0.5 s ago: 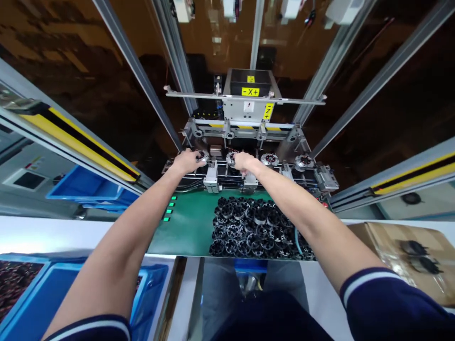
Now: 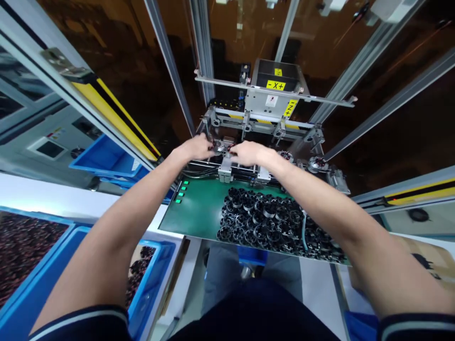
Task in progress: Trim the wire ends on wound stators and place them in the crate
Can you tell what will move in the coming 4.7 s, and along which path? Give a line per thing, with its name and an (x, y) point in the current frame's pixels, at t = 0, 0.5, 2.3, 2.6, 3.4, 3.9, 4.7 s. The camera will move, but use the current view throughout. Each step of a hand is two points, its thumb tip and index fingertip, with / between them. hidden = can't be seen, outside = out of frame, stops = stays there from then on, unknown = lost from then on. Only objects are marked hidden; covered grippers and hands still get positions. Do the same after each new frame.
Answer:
copper-wound stator: (214, 147) (193, 221) stops
copper-wound stator: (231, 152) (206, 221) stops
copper-wound stator: (284, 156) (284, 156) hidden (200, 198) stops
copper-wound stator: (318, 163) (318, 163) (208, 198) (210, 201) stops
unwound stator core: hidden hidden hidden (216, 225) (218, 183) (226, 162) (267, 214)
unwound stator core: hidden hidden hidden (226, 208) (264, 182) (268, 168) (315, 235)
left hand: (214, 157)/(210, 153) (192, 232)/(196, 222) unknown
right hand: (232, 162)/(233, 163) (212, 225)/(211, 220) (211, 204)/(212, 199) (223, 216)/(226, 213) (259, 192)/(262, 172) (262, 175)/(266, 165) (322, 249)/(299, 207)

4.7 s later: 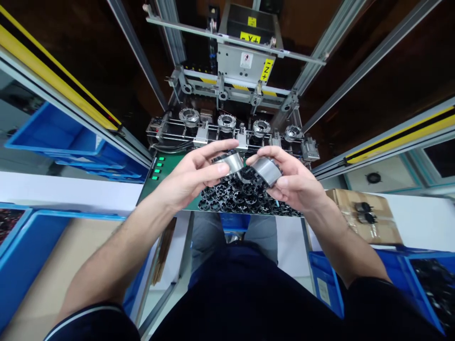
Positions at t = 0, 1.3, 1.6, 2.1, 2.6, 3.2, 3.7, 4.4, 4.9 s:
unwound stator core: (229, 164) (199, 124) (196, 157) (174, 206) (182, 186) (168, 170) (174, 109) (186, 110) (189, 113)
unwound stator core: (266, 170) (240, 120) (234, 109) (227, 115) stops
left hand: (234, 166)/(239, 145) (208, 132)/(200, 121) (202, 163)/(196, 150) (171, 208)/(173, 201) (181, 189)/(182, 182) (168, 172)/(178, 171) (168, 177)/(171, 176) (166, 192)/(172, 194) (211, 196)/(210, 192)
right hand: (272, 183)/(258, 154) (233, 129)/(240, 117) (230, 117)/(229, 101) (228, 125)/(224, 113) (227, 127)/(225, 117) (172, 178)/(164, 166) (171, 120)/(175, 108) (188, 122)/(186, 109) (201, 168)/(207, 165)

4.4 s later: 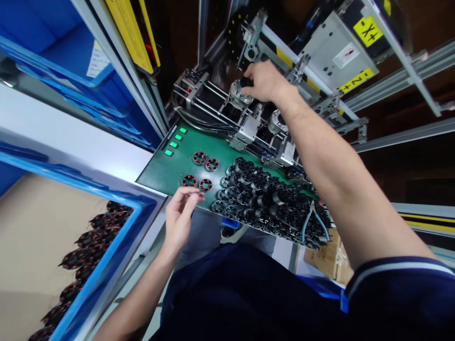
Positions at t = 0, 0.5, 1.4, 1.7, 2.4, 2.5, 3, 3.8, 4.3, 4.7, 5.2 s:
unwound stator core: hidden (229, 200) (298, 145) (290, 150) (418, 275) (431, 292) (425, 280) (325, 156) (293, 148) (308, 190) (253, 211)
unwound stator core: hidden hidden (353, 176) (332, 175) outside outside (450, 296) (375, 192) (328, 171) (364, 160) (342, 160)
left hand: (199, 193)/(199, 193) (234, 203)/(233, 197) (302, 161)/(301, 142) (294, 162)/(292, 146) outside/(392, 245) outside/(403, 253) (450, 302)/(407, 253) (334, 173)/(326, 149) (297, 161)/(296, 142) (318, 200)/(304, 174) (259, 212)/(253, 197)
right hand: (238, 102)/(241, 83) (242, 171)/(247, 169) (339, 180)/(346, 169) (320, 177)/(325, 170) outside/(449, 282) outside outside/(426, 263) (367, 198)/(367, 180) (320, 174)/(326, 164) (354, 159)/(365, 147) (334, 167)/(338, 154)

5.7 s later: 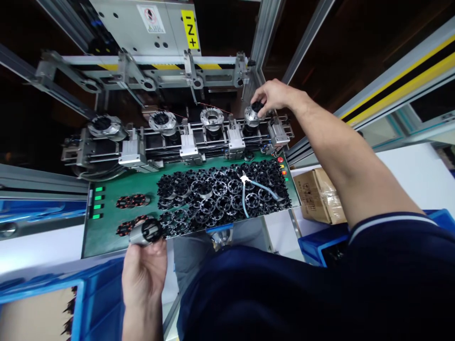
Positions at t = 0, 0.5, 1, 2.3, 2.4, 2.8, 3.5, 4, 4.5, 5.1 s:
blue-handled wire cutters: (250, 188) (250, 188) (250, 188) (250, 188) (250, 188) (250, 188) (250, 188) (250, 188) (250, 188) (272, 200)
copper-wound stator: (126, 228) (126, 228) (126, 228) (126, 228) (126, 228) (125, 229) (124, 229) (95, 251) (124, 277) (167, 316)
unwound stator core: (146, 232) (167, 217) (194, 97) (210, 118) stops
left hand: (138, 243)/(142, 224) (155, 230)/(164, 215) (120, 133)/(88, 120) (121, 129)/(104, 110) (134, 127)/(110, 99) (166, 146)/(154, 114) (125, 243)/(116, 229) (112, 242)/(103, 245) unknown
right hand: (259, 117)/(252, 104) (205, 173)/(186, 150) (191, 116)/(188, 92) (225, 134)/(213, 107) (233, 124)/(223, 95) (267, 131)/(255, 108) (288, 188)/(287, 176) (288, 186)/(286, 176) (272, 179)/(267, 175) (270, 221)/(268, 209)

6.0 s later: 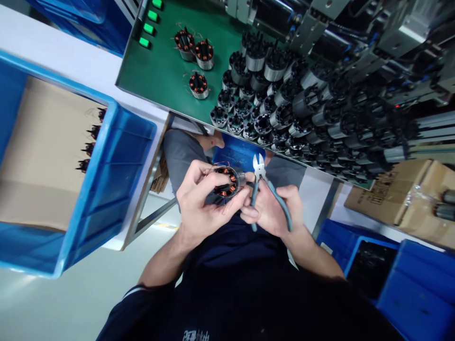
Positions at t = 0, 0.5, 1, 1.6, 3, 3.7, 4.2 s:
blue-handled wire cutters: (264, 185) (297, 186) (305, 181) (260, 206) (262, 187) (235, 195) (256, 202)
copper-wound stator: (226, 183) (243, 181) (248, 174) (239, 166) (4, 179) hidden hidden
copper-wound stator: (198, 84) (198, 84) (198, 84) (198, 84) (198, 84) (198, 84) (182, 87)
left hand: (245, 186)/(233, 186) (259, 187)/(249, 183) (260, 190)/(248, 188) (243, 172)/(242, 167) (45, 168)/(37, 179) (118, 128)/(107, 108) (195, 95)/(189, 95)
right hand: (279, 191)/(248, 179) (256, 191)/(258, 181) (287, 202)/(287, 201) (258, 209)/(251, 200) (254, 194)/(252, 188) (232, 203)/(226, 193) (249, 202)/(240, 192)

